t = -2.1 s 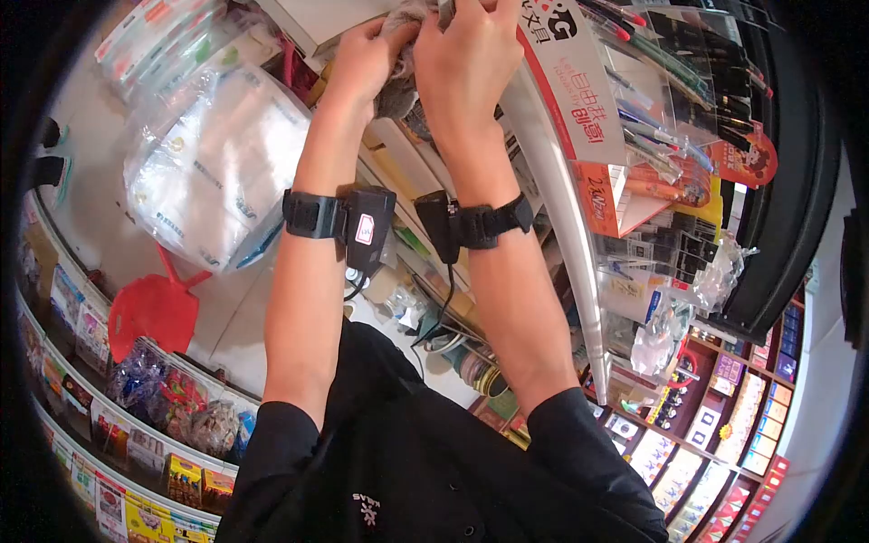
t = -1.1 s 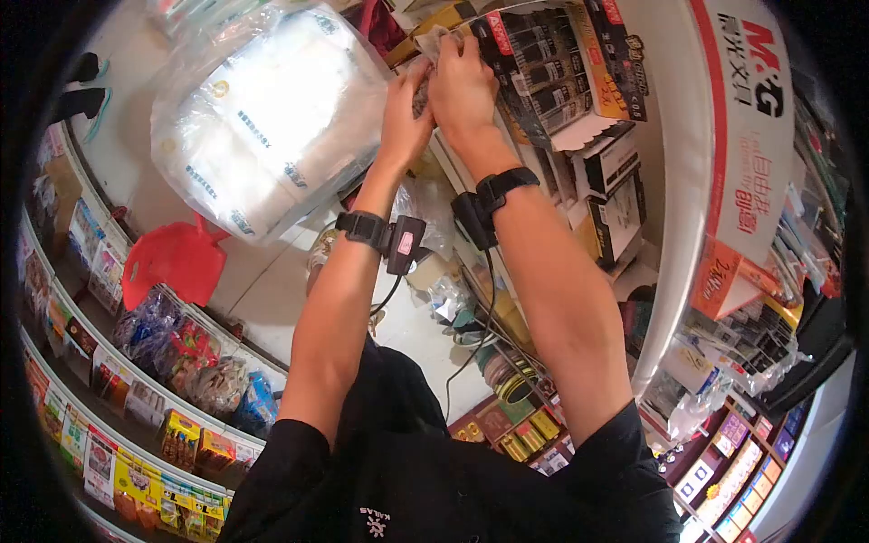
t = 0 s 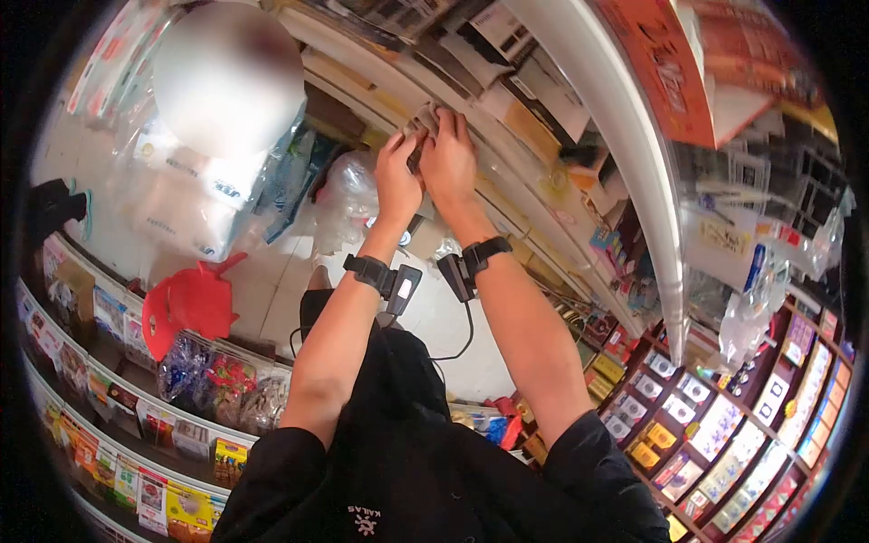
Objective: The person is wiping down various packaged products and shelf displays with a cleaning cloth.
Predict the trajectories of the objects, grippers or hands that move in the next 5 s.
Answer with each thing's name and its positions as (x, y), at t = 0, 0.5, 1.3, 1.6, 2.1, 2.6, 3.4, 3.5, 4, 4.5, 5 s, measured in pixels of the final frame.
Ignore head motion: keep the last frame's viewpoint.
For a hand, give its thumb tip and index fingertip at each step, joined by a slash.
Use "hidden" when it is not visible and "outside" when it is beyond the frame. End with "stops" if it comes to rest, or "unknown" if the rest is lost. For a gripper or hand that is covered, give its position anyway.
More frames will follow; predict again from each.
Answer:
gray cleaning cloth: (422, 132) (515, 219) (554, 288) (574, 307) (589, 284) (608, 308) (624, 327) (625, 330) (629, 334) (634, 339) (620, 347)
left hand: (424, 152)/(422, 126) (512, 232)/(517, 214) (543, 301)/(554, 287) (560, 317)/(578, 298) (578, 302)/(591, 284) (598, 320)/(612, 306) (614, 334)/(624, 324) (616, 336)/(627, 326) (622, 341)/(632, 330) (630, 347)/(636, 337) (635, 337)/(633, 331)
right hand: (431, 131)/(440, 108) (525, 221)/(533, 205) (556, 290)/(561, 279) (578, 303)/(587, 296) (592, 289)/(597, 280) (611, 307)/(616, 300) (629, 325)/(630, 321) (634, 338)/(634, 334) (628, 335)/(633, 328) (634, 338)/(638, 335) (628, 348)/(630, 348)

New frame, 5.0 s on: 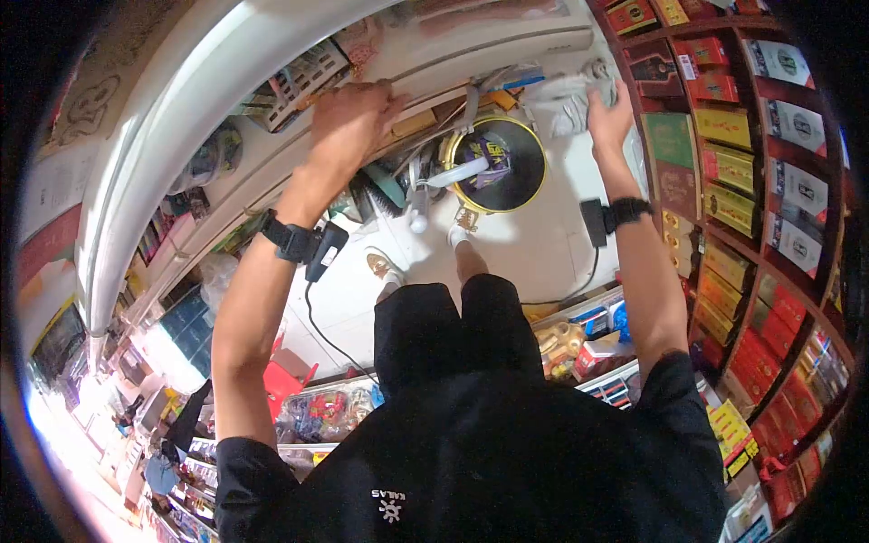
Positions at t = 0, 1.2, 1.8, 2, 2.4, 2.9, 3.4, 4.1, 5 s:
gray cleaning cloth: (570, 100) (548, 234) (438, 284) (406, 297) (390, 291) (386, 296) (434, 293) (349, 322) (237, 279)
pink and white plastic wrapper: (358, 52) (383, 147) (322, 255) (307, 280) (282, 245) hidden hidden hidden hidden
left hand: (410, 99)/(392, 98) (381, 205)/(367, 219) (326, 287)/(325, 291) (308, 303)/(310, 305) (298, 269)/(305, 278) (325, 278)/(328, 283) (361, 290)/(353, 278) (316, 342)/(312, 330) (245, 291)/(234, 282)
right hand: (591, 85)/(611, 76) (569, 228)/(584, 213) (448, 276)/(463, 261) (413, 292)/(425, 277) (396, 285)/(405, 269) (394, 289)/(403, 271) (443, 283)/(455, 256) (344, 309)/(340, 288) (232, 270)/(226, 258)

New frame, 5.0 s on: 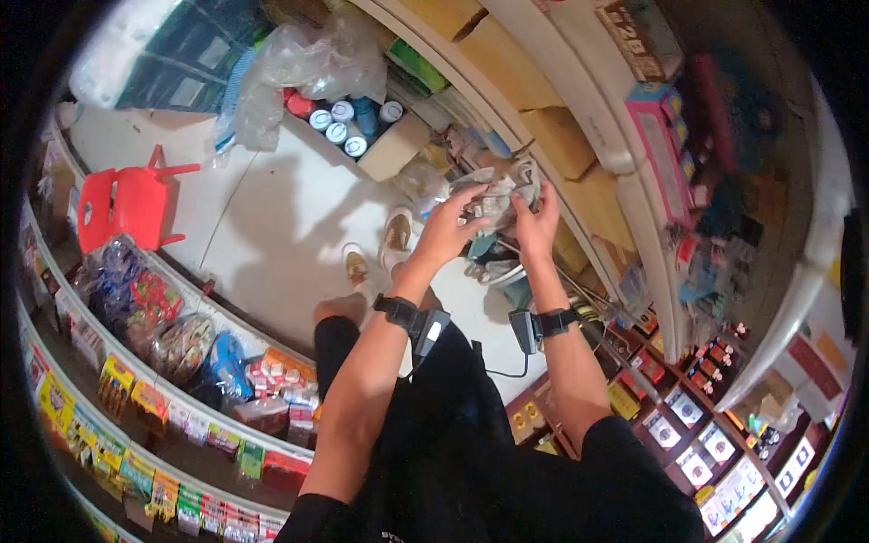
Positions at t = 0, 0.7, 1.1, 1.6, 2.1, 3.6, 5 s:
gray cleaning cloth: (498, 194) (509, 282) (524, 358) (514, 345) (510, 345) (489, 294) (403, 216)
left hand: (488, 219)/(484, 182) (412, 227)/(412, 220) (384, 238)/(386, 236) (375, 238)/(381, 235) (394, 242)/(399, 241) (422, 266)/(420, 255) (400, 196)/(401, 200)
right hand: (515, 186)/(529, 171) (520, 279)/(529, 270) (540, 367)/(546, 363) (521, 375)/(526, 370) (523, 360)/(528, 358) (505, 323)/(504, 313) (425, 255)/(417, 234)

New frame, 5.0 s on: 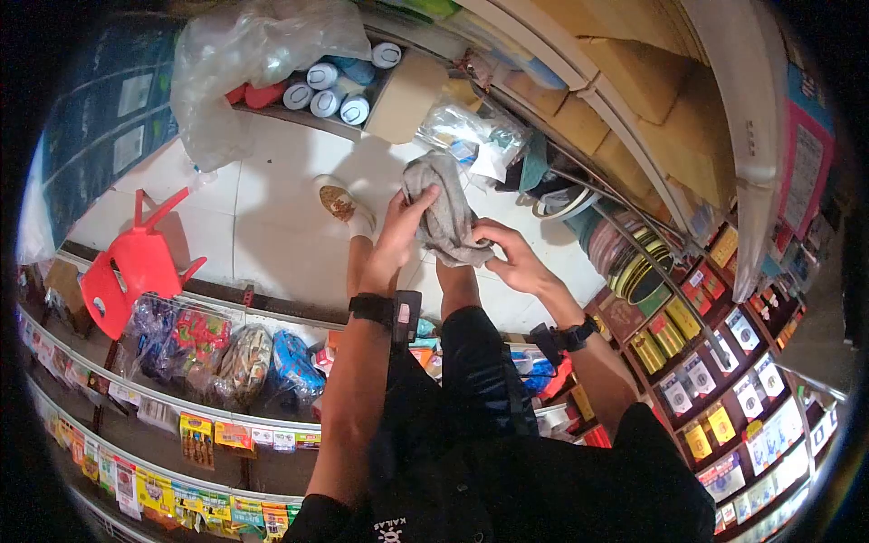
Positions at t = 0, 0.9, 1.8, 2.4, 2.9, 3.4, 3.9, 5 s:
gray cleaning cloth: (445, 208) (405, 214) (416, 161) (402, 157) (406, 192) (453, 209) (431, 238) (402, 209)
left hand: (434, 182)/(436, 178) (389, 210)/(374, 170) (376, 205)/(363, 195) (410, 227)/(410, 215) (424, 268)/(431, 257) (426, 278)/(430, 264) (422, 295)/(423, 282) (379, 209)/(352, 170)
right hand: (485, 257)/(471, 235) (458, 255)/(454, 240) (462, 179)/(456, 189) (445, 176)/(431, 192) (462, 175)/(460, 158) (536, 238)/(515, 217) (529, 270)/(501, 242) (452, 227)/(451, 163)

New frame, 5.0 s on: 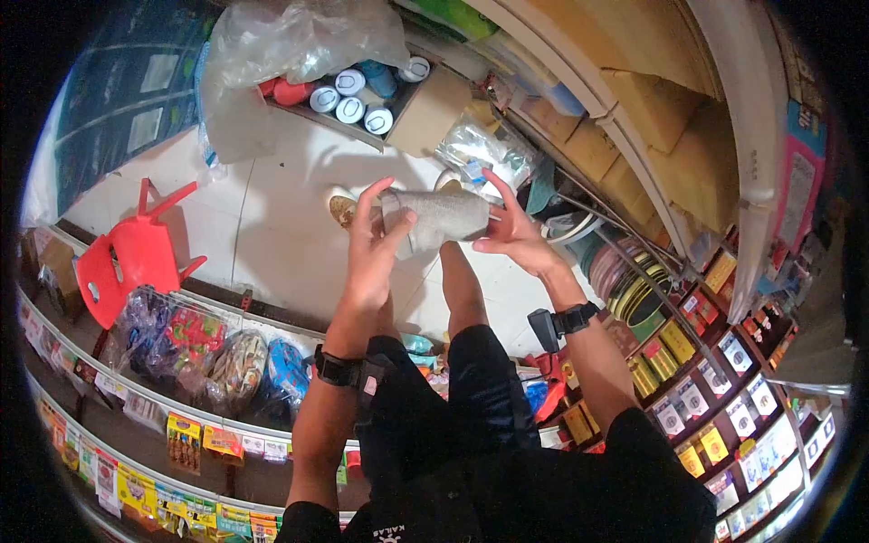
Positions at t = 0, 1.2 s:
gray cleaning cloth: (434, 217) (589, 116)
left hand: (416, 214)/(389, 174) (564, 106)/(547, 97)
right hand: (480, 238)/(480, 178) (607, 91)/(619, 79)

